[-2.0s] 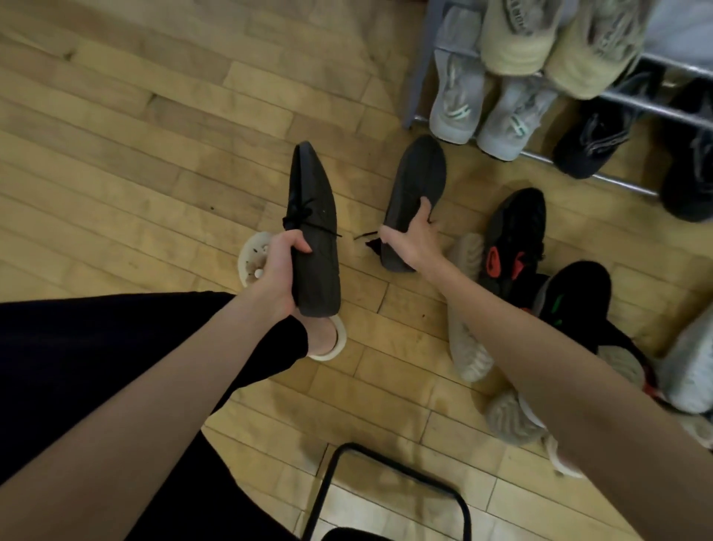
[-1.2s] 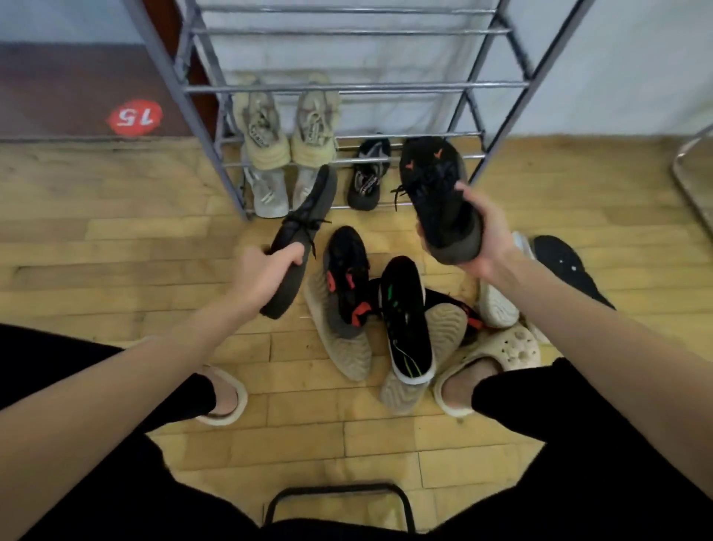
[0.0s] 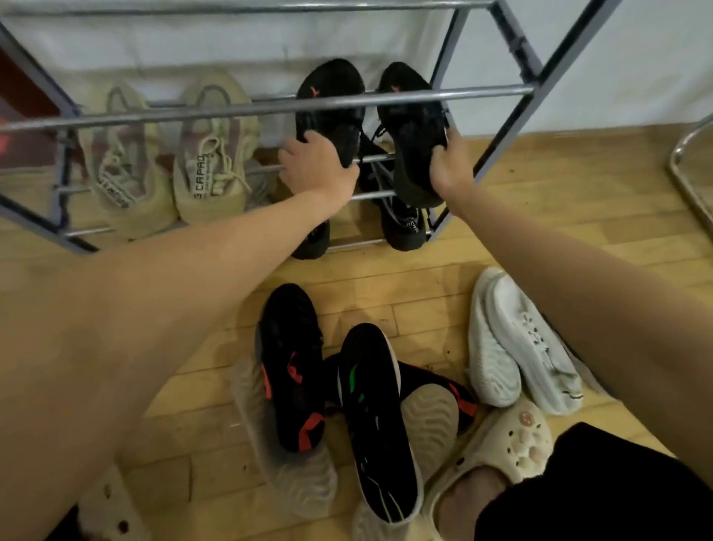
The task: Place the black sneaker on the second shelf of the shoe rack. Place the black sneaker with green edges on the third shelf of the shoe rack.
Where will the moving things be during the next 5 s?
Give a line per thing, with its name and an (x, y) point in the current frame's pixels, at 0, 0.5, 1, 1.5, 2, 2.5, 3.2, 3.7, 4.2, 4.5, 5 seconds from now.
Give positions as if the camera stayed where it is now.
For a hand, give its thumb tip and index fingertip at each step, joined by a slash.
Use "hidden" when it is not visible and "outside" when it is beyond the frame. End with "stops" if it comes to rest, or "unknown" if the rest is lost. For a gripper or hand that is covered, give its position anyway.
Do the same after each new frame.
black sneaker with grey sole: (331, 117) (329, 141) stops
black sneaker with green stripes: (378, 422) (378, 422) (372, 414) (379, 411) (490, 384) (512, 331) (540, 323) (536, 302) (370, 356) (94, 407) outside
black sneaker with green stripes: (585, 329) (585, 329) (585, 329) (585, 329) (585, 329) (585, 329) (582, 326) (586, 301) (594, 339) (429, 347) (129, 93)
left hand: (352, 160)/(315, 145) (320, 282)/(318, 249) (310, 431)/(305, 401) (315, 422)/(317, 403) (441, 332)/(437, 345) (509, 350)/(518, 340) (527, 347)/(525, 336) (522, 326)/(516, 305) (342, 390)/(351, 336) (78, 361)/(145, 337) outside
right hand: (441, 148)/(434, 138) (396, 284)/(417, 242) (351, 478)/(388, 395) (358, 464)/(408, 395) (520, 405)/(496, 396) (577, 358)/(588, 327) (572, 355)/(591, 305) (567, 307)/(582, 268) (613, 288)/(568, 309) (454, 352)/(414, 327) (204, 123)/(204, 87)

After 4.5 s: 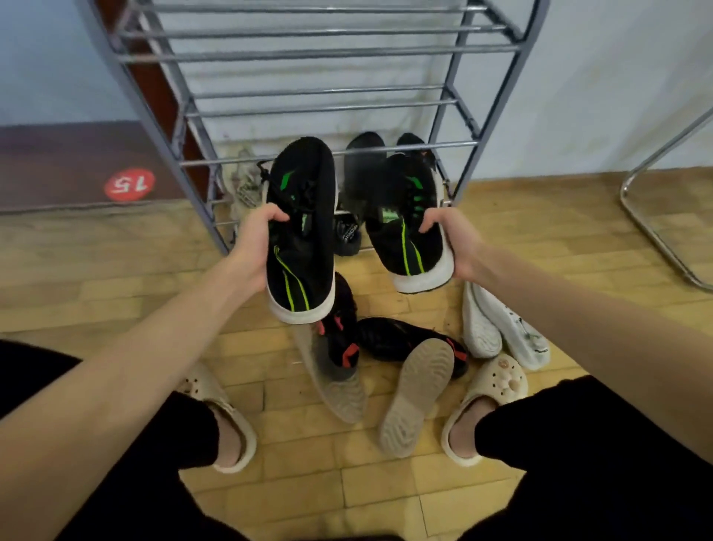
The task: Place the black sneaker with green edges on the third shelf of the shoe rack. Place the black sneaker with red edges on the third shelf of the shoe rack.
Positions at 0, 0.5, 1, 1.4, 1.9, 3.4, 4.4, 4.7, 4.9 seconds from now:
black sneaker with green stripes: (301, 229) (235, 150) (227, 123) (218, 117) (216, 134) stops
black sneaker with green stripes: (409, 221) (315, 149) (287, 119) (280, 115) (276, 129) stops
black sneaker with red tabs: (339, 326) (339, 326) (339, 326) (339, 326) (339, 326) (324, 314) (352, 144) (363, 111) (352, 107)
black sneaker with red tabs: (407, 344) (407, 344) (407, 344) (407, 344) (407, 344) (423, 281) (458, 153) (438, 124) (434, 114)
left hand: (288, 223)/(305, 223) (218, 136)/(215, 133) (216, 112)/(209, 110) (208, 123)/(202, 124) (314, 305)/(292, 289) (342, 326)/(321, 323) (371, 177)/(348, 156) (389, 139)/(352, 121) (383, 129)/(339, 113)
right hand: (422, 235)/(406, 228) (322, 153)/(319, 142) (291, 113)/(292, 111) (297, 139)/(293, 126) (389, 308)/(392, 289) (412, 304)/(436, 279) (425, 137)/(454, 139) (412, 113)/(440, 120) (414, 105)/(437, 109)

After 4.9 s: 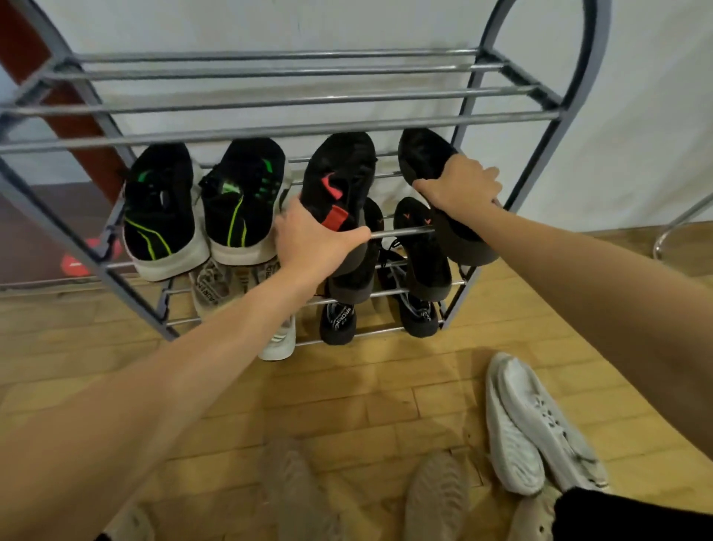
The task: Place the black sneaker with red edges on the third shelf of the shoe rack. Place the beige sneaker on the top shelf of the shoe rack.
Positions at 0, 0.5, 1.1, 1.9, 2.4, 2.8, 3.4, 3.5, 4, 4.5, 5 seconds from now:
black sneaker with red tabs: (336, 195) (349, 188) (380, 184) hidden hidden hidden (383, 198) stops
black sneaker with red tabs: (446, 194) (442, 177) (455, 181) hidden hidden hidden (461, 199) stops
beige sneaker: (299, 493) (299, 493) (299, 493) (299, 493) (307, 518) (308, 520) (267, 451) (261, 455) (213, 485) outside (272, 474)
beige sneaker: (436, 498) (436, 498) (436, 498) (436, 498) (432, 534) (418, 521) (382, 446) (381, 455) (302, 513) (302, 513) (409, 457)
left hand: (380, 224)/(322, 196) (393, 209)/(336, 193) (418, 214)/(365, 196) (332, 511)/(291, 475) (273, 504)/(315, 461) (268, 518)/(290, 468) outside/(210, 512) outside/(200, 523) outside/(231, 497) outside (262, 485)/(282, 491)
right hand: (418, 180)/(447, 183) (429, 220)/(454, 198) (447, 249)/(467, 200) (427, 517)/(417, 479) outside outside/(408, 538) (341, 531)/(402, 452) (356, 523)/(402, 462) (411, 505)/(411, 441) outside/(356, 517) (393, 439)/(382, 395)

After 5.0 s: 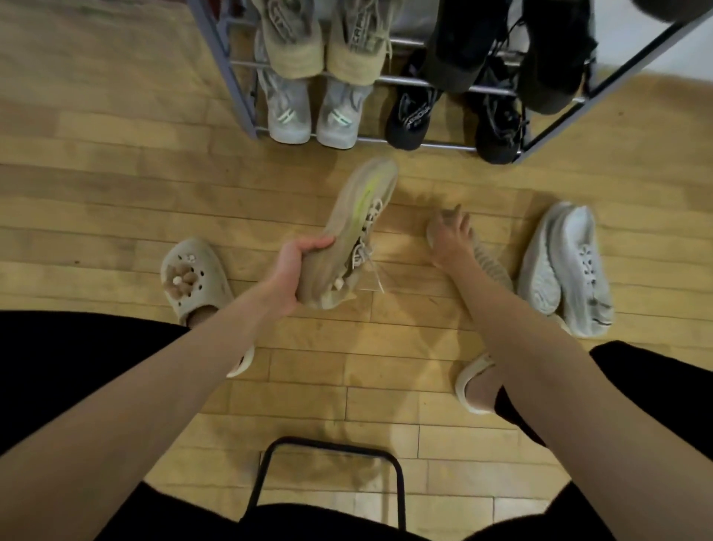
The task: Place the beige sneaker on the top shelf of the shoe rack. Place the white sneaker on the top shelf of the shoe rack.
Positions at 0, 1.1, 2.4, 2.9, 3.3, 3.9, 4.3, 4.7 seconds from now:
beige sneaker: (348, 234) outside outside outside stops
beige sneaker: (472, 254) outside outside outside stops
white sneaker: (540, 265) (540, 265) (540, 265) (540, 265) (540, 265) (548, 263) (552, 247) (527, 237)
white sneaker: (583, 270) (583, 270) (583, 270) (583, 270) (583, 270) (586, 266) (626, 277) (614, 276)
left hand: (338, 241)/(348, 254) outside outside outside (565, 212)/(563, 186) (548, 293)/(526, 265) (566, 310)/(531, 259) (526, 249)/(530, 256)
right hand: (438, 248)/(438, 210) outside outside outside (624, 268)/(672, 244) (580, 293)/(608, 271) (609, 293)/(643, 293) (594, 295)/(634, 293)

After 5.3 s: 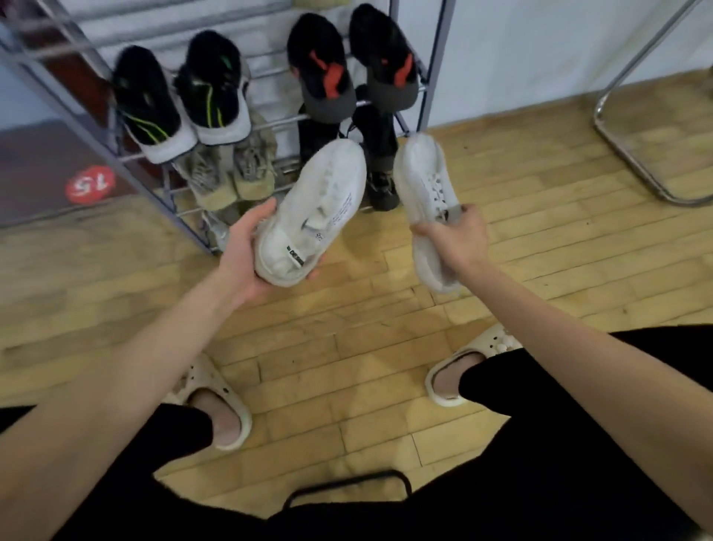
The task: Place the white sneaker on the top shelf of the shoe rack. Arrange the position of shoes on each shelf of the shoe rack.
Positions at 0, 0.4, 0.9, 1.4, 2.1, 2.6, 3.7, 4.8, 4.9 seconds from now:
white sneaker: (312, 212) (150, 94) outside outside (166, 14) outside outside stops
white sneaker: (429, 212) (323, 91) outside outside outside outside outside outside outside
left hand: (281, 210)/(314, 221) (88, 80)/(172, 108) outside outside outside outside (61, 30)/outside outside outside
right hand: (411, 221)/(449, 212) (311, 112)/(381, 76) outside outside outside (49, 9)/outside outside outside outside

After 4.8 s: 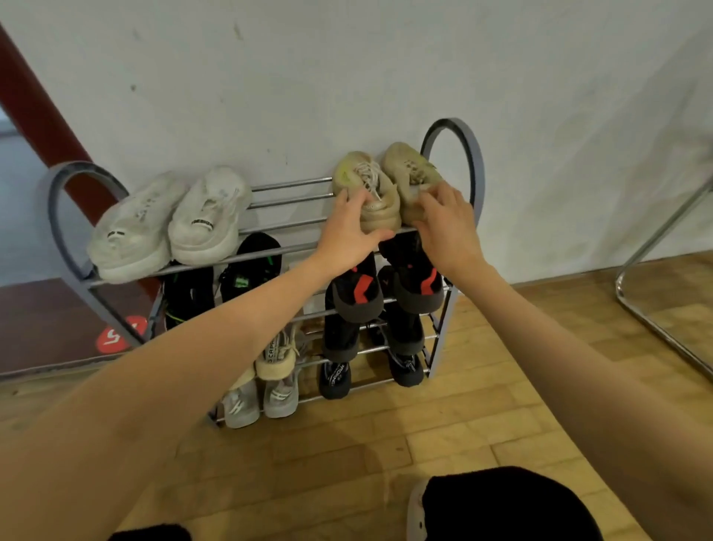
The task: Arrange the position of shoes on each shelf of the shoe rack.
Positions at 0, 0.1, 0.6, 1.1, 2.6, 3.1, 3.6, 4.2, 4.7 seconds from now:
black sneaker with grey sole: (403, 328) (403, 328) (403, 328) (403, 328) (403, 328) (403, 328) (403, 328) (403, 328) (392, 318)
black sneaker with green stripes: (187, 296) (187, 296) (187, 296) (187, 296) (168, 304) (174, 323) stops
black sneaker with green stripes: (251, 265) (251, 265) (251, 265) (251, 265) (225, 293) (230, 308) stops
black sneaker with red tabs: (356, 288) (356, 288) (353, 273) (364, 266) stops
black sneaker with red tabs: (416, 274) (416, 274) (409, 265) (409, 258) stops
cream sneaker with lettered tongue: (225, 364) (225, 364) (225, 364) (225, 364) (225, 364) (219, 361) (226, 353) (207, 361) (208, 367)
cream sneaker with lettered tongue: (276, 355) (276, 355) (276, 355) (276, 355) (276, 355) (267, 350) (271, 344) (246, 353) (249, 355)
left hand: (395, 229)/(374, 204) (387, 235)/(371, 203) (369, 314)/(362, 295) (380, 302)/(370, 288) (184, 346)/(179, 329) (218, 400)/(215, 370) (235, 386)/(234, 357) (199, 406)/(203, 378) (304, 373)/(307, 348)
right hand: (425, 221)/(422, 205) (430, 234)/(425, 209) (418, 308)/(417, 284) (419, 302)/(417, 274) (212, 348)/(228, 304) (277, 388)/(282, 352) (259, 382)/(275, 340) (244, 389)/(255, 344) (376, 375)/(374, 346)

